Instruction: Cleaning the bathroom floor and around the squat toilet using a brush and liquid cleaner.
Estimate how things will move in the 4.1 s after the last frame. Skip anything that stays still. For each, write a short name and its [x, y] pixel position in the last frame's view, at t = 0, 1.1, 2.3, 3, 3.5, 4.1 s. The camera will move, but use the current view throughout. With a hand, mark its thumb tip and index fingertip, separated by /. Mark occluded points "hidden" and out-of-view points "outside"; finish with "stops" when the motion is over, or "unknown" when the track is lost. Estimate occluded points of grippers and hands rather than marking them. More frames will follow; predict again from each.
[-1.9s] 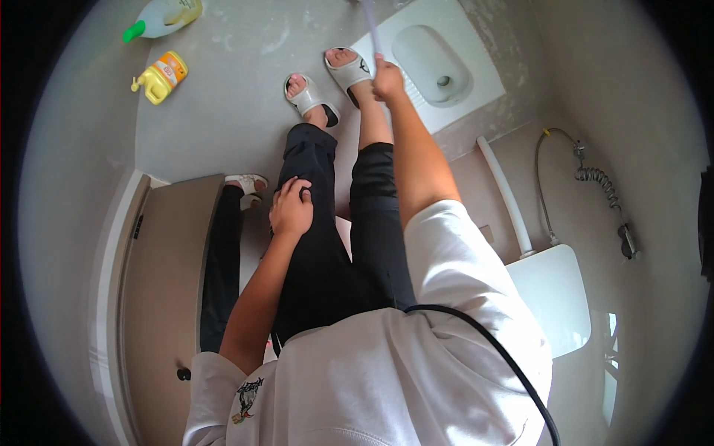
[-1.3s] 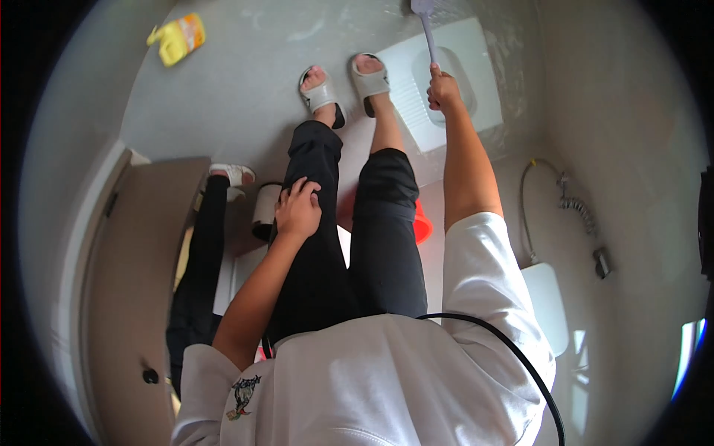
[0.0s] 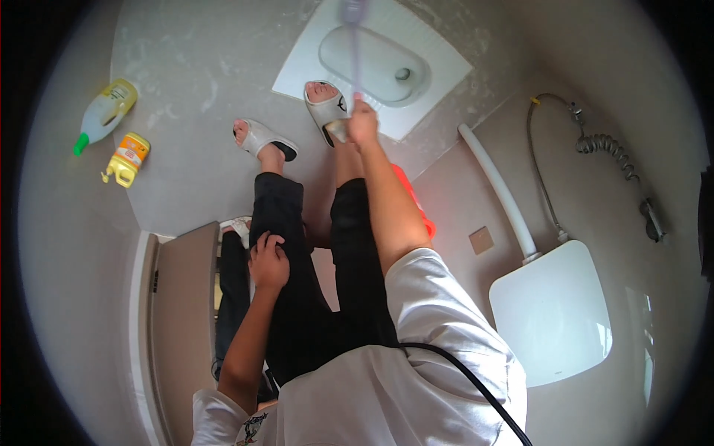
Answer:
lavender long-handled scrub brush: [356, 56] [364, 67] [215, 122] [225, 154] [203, 113] [179, 204]
left hand: [278, 250]/[279, 241] [276, 247]/[276, 241] [322, 263]/[311, 250] [317, 260]/[303, 242] [327, 256]/[315, 242] [269, 279]/[272, 269]
right hand: [358, 97]/[351, 111] [356, 97]/[342, 114] [239, 117]/[257, 121] [256, 150]/[244, 142] [222, 111]/[243, 116] [182, 192]/[194, 196]

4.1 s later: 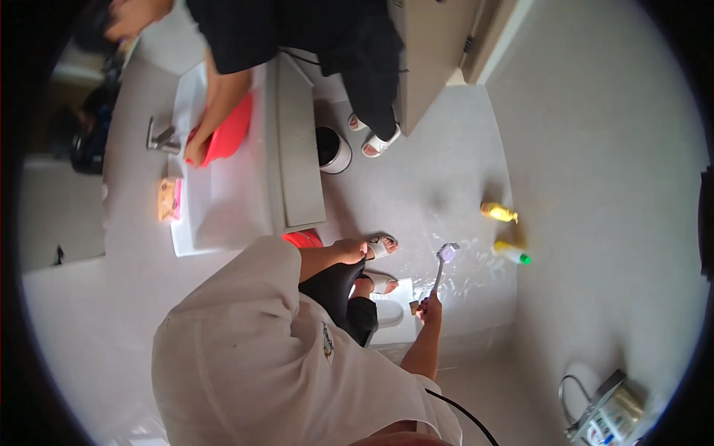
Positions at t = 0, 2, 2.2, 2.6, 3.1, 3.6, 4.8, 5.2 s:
lavender long-handled scrub brush: [438, 275] [427, 308] [452, 283] [452, 287] [412, 277] [402, 265] [397, 342] [400, 288]
left hand: [364, 254]/[363, 253] [357, 277]/[360, 266] [329, 294]/[340, 275] [331, 299]/[339, 286] [332, 286]/[339, 275] [339, 284]/[344, 275] stops
right hand: [436, 290]/[428, 301] [417, 317]/[410, 318] [420, 287]/[412, 301] [432, 292]/[418, 297] [400, 290]/[389, 294] [389, 283]/[389, 287] [385, 336]/[374, 329] [385, 293]/[372, 290]

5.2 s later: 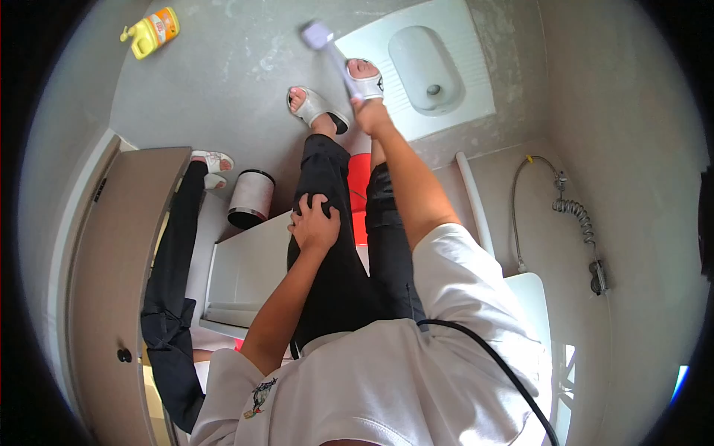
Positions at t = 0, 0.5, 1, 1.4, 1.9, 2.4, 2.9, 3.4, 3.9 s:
lavender long-handled scrub brush: [340, 67] [422, 30] [381, 50] [465, 63] [435, 34] [319, 66] [309, 41] [298, 59] [275, 72]
left hand: [330, 212]/[320, 203] [331, 210]/[321, 200] [328, 209]/[319, 200] [332, 210]/[323, 200] [336, 207]/[326, 198] [341, 208]/[329, 199] [353, 193]/[339, 184] [353, 207]/[340, 198] [337, 216]/[332, 211]
right hand: [355, 94]/[365, 109] [438, 57]/[438, 74] [390, 84]/[392, 101] [456, 87]/[440, 101] [429, 55]/[423, 77] [350, 74]/[371, 77] [343, 60]/[362, 53] [345, 68]/[342, 70] [300, 83]/[321, 72]

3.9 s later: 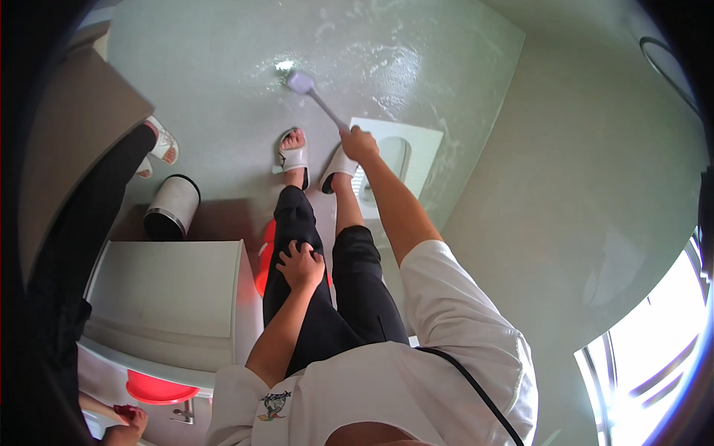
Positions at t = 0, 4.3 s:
lavender long-handled scrub brush: [325, 107] [485, 184]
right hand: [342, 132]/[354, 135] [473, 183]/[453, 171]

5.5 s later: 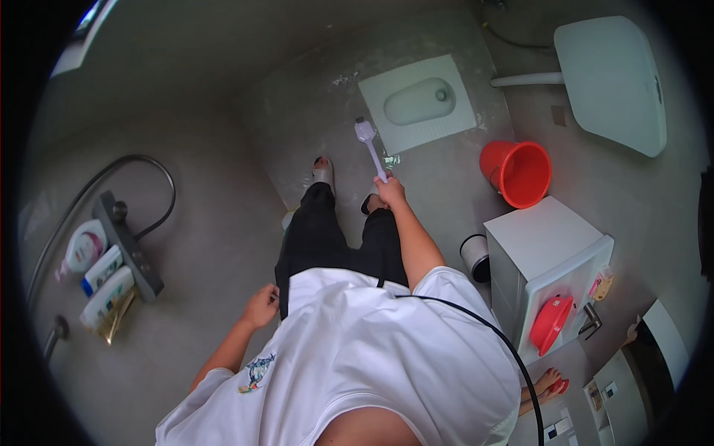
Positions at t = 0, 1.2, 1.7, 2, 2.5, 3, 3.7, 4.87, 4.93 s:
lavender long-handled scrub brush: [374, 155] [388, 98] [375, 81] [393, 83] [404, 82] [419, 85] [335, 80] [269, 127] [269, 134]
left hand: [279, 301]/[277, 296] [374, 178]/[375, 176] [380, 146]/[384, 141] [378, 152]/[382, 146] [380, 157]/[386, 151] [378, 168]/[385, 159] [371, 163]/[380, 156] [364, 170]/[363, 162] [362, 171]/[361, 163]
right hand: [380, 175]/[388, 177] [398, 118]/[403, 123] [386, 97]/[389, 94] [395, 98]/[399, 96] [405, 99]/[409, 99] [423, 102]/[428, 104] [359, 87]/[363, 84] [284, 121]/[285, 118] [283, 122]/[284, 119]

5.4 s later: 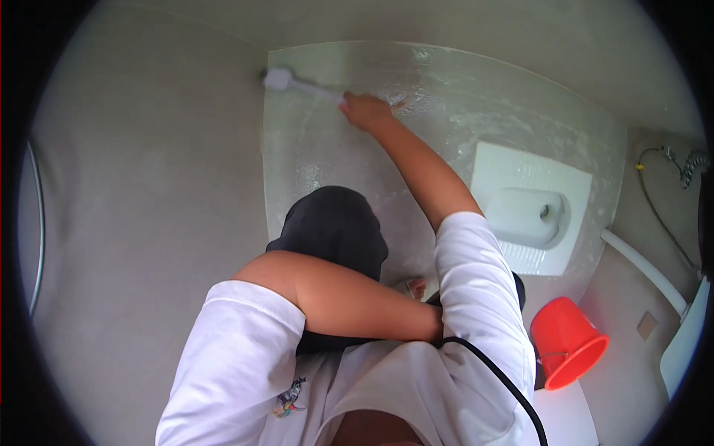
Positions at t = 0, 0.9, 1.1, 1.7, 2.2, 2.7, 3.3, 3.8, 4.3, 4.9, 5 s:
lavender long-handled scrub brush: [315, 91] [455, 290] [453, 350] [457, 335] [421, 348] [384, 370] [378, 372] [382, 378] [418, 365] [441, 367] [436, 370]
yellow pump bottle of detergent: hidden [300, 336] [300, 336] [300, 336] [300, 336] [303, 345] [329, 364] [331, 358] [329, 358] [321, 342] [322, 346]
left hand: [438, 308]/[440, 289] [360, 371]/[362, 368] [352, 370]/[352, 365] [427, 387]/[419, 379] [426, 345]/[422, 340] [381, 369]/[373, 365] [378, 373]/[366, 369] [378, 379]/[368, 372] [405, 364]/[397, 359] [427, 365]/[422, 356] [422, 368]/[418, 359]
right hand: [341, 107]/[348, 101] [438, 327]/[431, 330] [431, 362]/[415, 359] [433, 347]/[423, 336] [401, 335]/[403, 333] [313, 351]/[307, 345] [324, 384]/[321, 376] [326, 376]/[324, 368] [334, 378]/[329, 369] [316, 358]/[305, 352] [313, 362]/[306, 354]

